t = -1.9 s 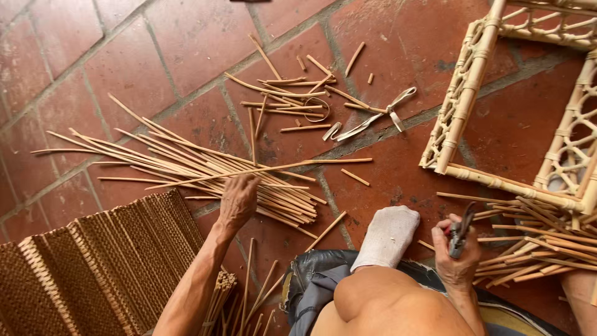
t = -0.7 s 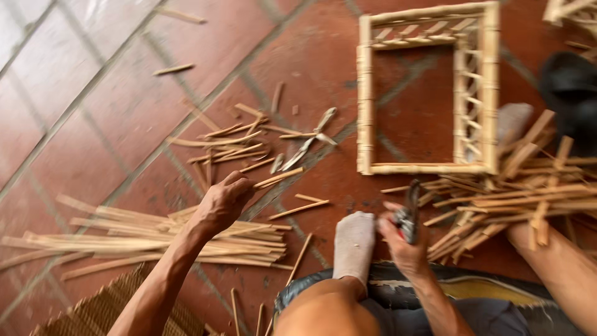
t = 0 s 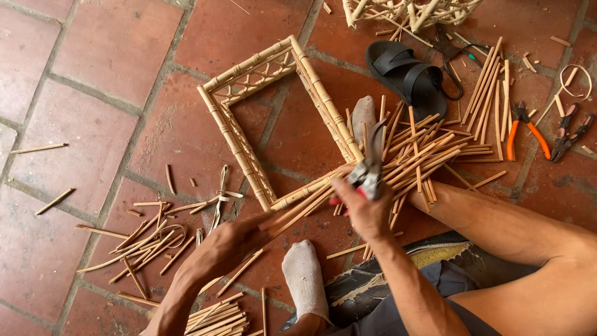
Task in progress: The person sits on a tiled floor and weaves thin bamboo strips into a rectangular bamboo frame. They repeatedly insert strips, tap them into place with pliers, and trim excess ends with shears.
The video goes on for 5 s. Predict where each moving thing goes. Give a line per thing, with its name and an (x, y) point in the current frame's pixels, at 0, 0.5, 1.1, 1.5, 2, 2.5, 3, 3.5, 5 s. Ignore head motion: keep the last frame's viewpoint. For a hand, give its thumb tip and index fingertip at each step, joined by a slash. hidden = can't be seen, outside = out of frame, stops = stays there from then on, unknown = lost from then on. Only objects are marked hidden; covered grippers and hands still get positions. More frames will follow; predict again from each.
red-handled pruning shears: (368, 173) (394, 147) (371, 136) (368, 133) (368, 133) (370, 133) (368, 133) (371, 130) (394, 201)
pair of thin bamboo strips: (285, 218) (274, 207) (273, 205) (273, 202) (273, 202) (275, 203) (276, 201) (279, 200) (290, 224)
left hand: (263, 237)/(271, 217) (250, 226)/(257, 215) (248, 220)/(255, 210) (253, 215)/(260, 206) (254, 214)/(263, 204) (256, 215)/(263, 206) (259, 212)/(266, 204) (275, 207)/(269, 204) (357, 219)/(354, 210)
right hand: (340, 178)/(344, 167) (369, 157)/(369, 150) (360, 160)/(370, 159) (362, 159)/(371, 155) (361, 158)/(370, 153) (361, 158)/(370, 154) (360, 155)/(368, 155) (366, 154)/(369, 148) (370, 219)/(369, 211)

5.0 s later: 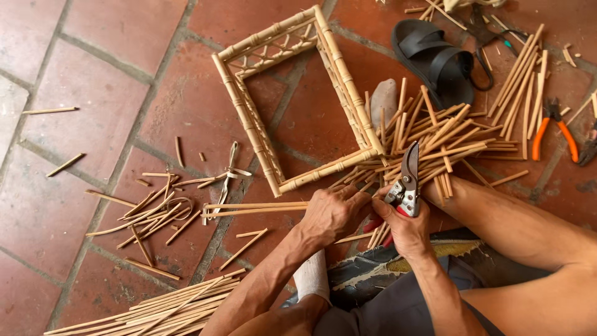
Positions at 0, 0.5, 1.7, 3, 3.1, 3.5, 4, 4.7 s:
red-handled pruning shears: (406, 191) (414, 147) (394, 119) (392, 117) (392, 117) (404, 168) (336, 224) (374, 222)
pair of thin bamboo strips: (297, 206) (303, 183) (302, 176) (307, 174) (308, 173) (307, 173) (338, 186) (247, 207)
left hand: (366, 206)/(364, 198) (284, 193)/(288, 187) (277, 186)/(280, 180) (285, 186)/(281, 184) (285, 187)/(281, 182) (284, 186)/(280, 182) (316, 197)/(314, 194) (304, 196)/(305, 190)
right hand: (379, 207)/(379, 200) (385, 160)/(388, 158) (379, 141)/(388, 141) (382, 143)/(383, 128) (381, 143)/(383, 129) (382, 184)/(386, 177) (326, 240)/(332, 210) (354, 226)/(355, 225)

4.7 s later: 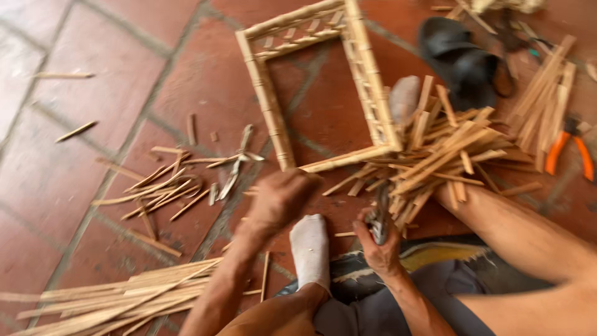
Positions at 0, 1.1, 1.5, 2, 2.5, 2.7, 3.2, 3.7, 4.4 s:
red-handled pruning shears: (379, 219) (366, 213) (355, 207) (377, 176) (390, 163) (400, 156) (402, 116) (412, 116) (406, 116)
pair of thin bamboo strips: hidden (139, 266) (179, 249) (237, 232) (235, 228) (202, 220) (209, 196) (209, 193) (215, 192)
left hand: (314, 186)/(316, 180) (198, 235)/(186, 237) (247, 222)/(241, 214) (321, 210)/(320, 208) (338, 193)/(335, 189) (329, 197)/(328, 183) (276, 179)/(283, 169) (279, 177)/(283, 169) (295, 176)/(288, 170)
right hand: (358, 222)/(360, 220) (352, 222)/(357, 207) (339, 218)/(342, 201) (350, 194)/(350, 176) (364, 182)/(365, 175) (372, 172)/(374, 163) (394, 141)/(403, 131) (394, 139)/(403, 134) (398, 141)/(407, 135)

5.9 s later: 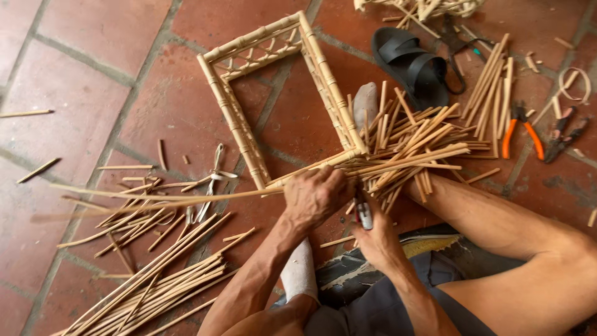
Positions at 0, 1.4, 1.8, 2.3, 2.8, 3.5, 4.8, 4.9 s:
red-handled pruning shears: (362, 210) (369, 121) (364, 123) (368, 123) (339, 215) (375, 202) (364, 124) (365, 123)
pair of thin bamboo strips: (252, 193) (243, 193) (240, 197) (230, 201) (237, 203) (272, 182) (281, 178) (285, 178)
left hand: (355, 179)/(338, 181) (267, 187)/(267, 180) (270, 191)/(266, 186) (273, 190)/(266, 188) (295, 183)/(291, 186) (348, 180)/(347, 174) (260, 190)/(258, 181) (263, 193)/(258, 186)
right hand: (351, 224)/(353, 204) (361, 143)/(368, 137) (354, 145)/(361, 137) (364, 143)/(375, 138) (326, 228)/(335, 197) (355, 205)/(361, 207) (355, 142)/(362, 138) (355, 143)/(362, 136)

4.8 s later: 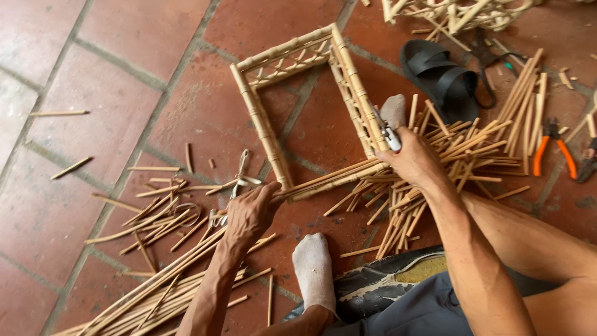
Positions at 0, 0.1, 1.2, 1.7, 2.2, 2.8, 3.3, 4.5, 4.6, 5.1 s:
red-handled pruning shears: (388, 135) (390, 134) (409, 168) (372, 217) (403, 223) (373, 227) (391, 215) (360, 212) (378, 197) (378, 175)
pair of thin bamboo strips: (303, 186) (307, 186) (307, 179) (377, 183) (307, 206) hidden hidden hidden hidden hidden
pair of thin bamboo strips: hidden hidden hidden hidden hidden hidden (152, 292) (199, 250) (205, 247) (207, 246)
left hand: (282, 196)/(280, 188) (286, 200)/(281, 192) (290, 193)/(282, 193) (367, 196)/(354, 192) (376, 204)/(372, 193) (219, 243)/(215, 236) (231, 235)/(233, 229) (298, 210)/(312, 192) (300, 210)/(315, 192) (309, 210)/(321, 192)
right hand: (378, 153)/(386, 149) (379, 154)/(385, 146) (397, 170)/(399, 168) (362, 232)/(370, 200) (378, 227)/(382, 231) (356, 237)/(361, 222) (374, 225)/(380, 216) (357, 216)/(360, 197) (360, 211)/(363, 188) (354, 190)/(356, 185)

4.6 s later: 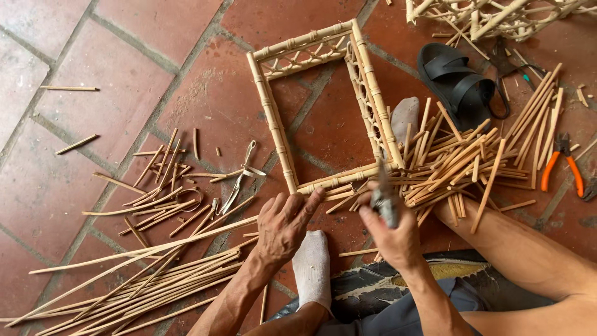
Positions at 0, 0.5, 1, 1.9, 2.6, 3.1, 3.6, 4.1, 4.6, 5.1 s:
red-handled pruning shears: (383, 199) (385, 176) (412, 132) (402, 136) (406, 132) (405, 133) (376, 233) (407, 228) (410, 179) (400, 140)
pair of thin bamboo strips: (205, 234) (207, 233) (213, 211) (209, 210) (212, 215) (214, 211) (265, 205) (249, 201) (229, 223) (217, 216)
left hand: (304, 205)/(321, 188) (313, 206)/(327, 189) (290, 190)/(300, 176) (299, 192)/(302, 182) (299, 194)/(294, 188) (297, 192)/(291, 190) (371, 194)/(362, 188) (383, 208)/(383, 197) (333, 204)/(344, 194) (281, 198)/(286, 190)
right hand: (364, 212)/(369, 189) (360, 190)/(362, 185) (400, 151)/(406, 149) (386, 158)/(395, 155) (393, 160)/(399, 147) (397, 157)/(408, 150) (365, 236)/(377, 208) (384, 223)/(386, 227) (385, 190)/(388, 191) (391, 156)/(402, 151)

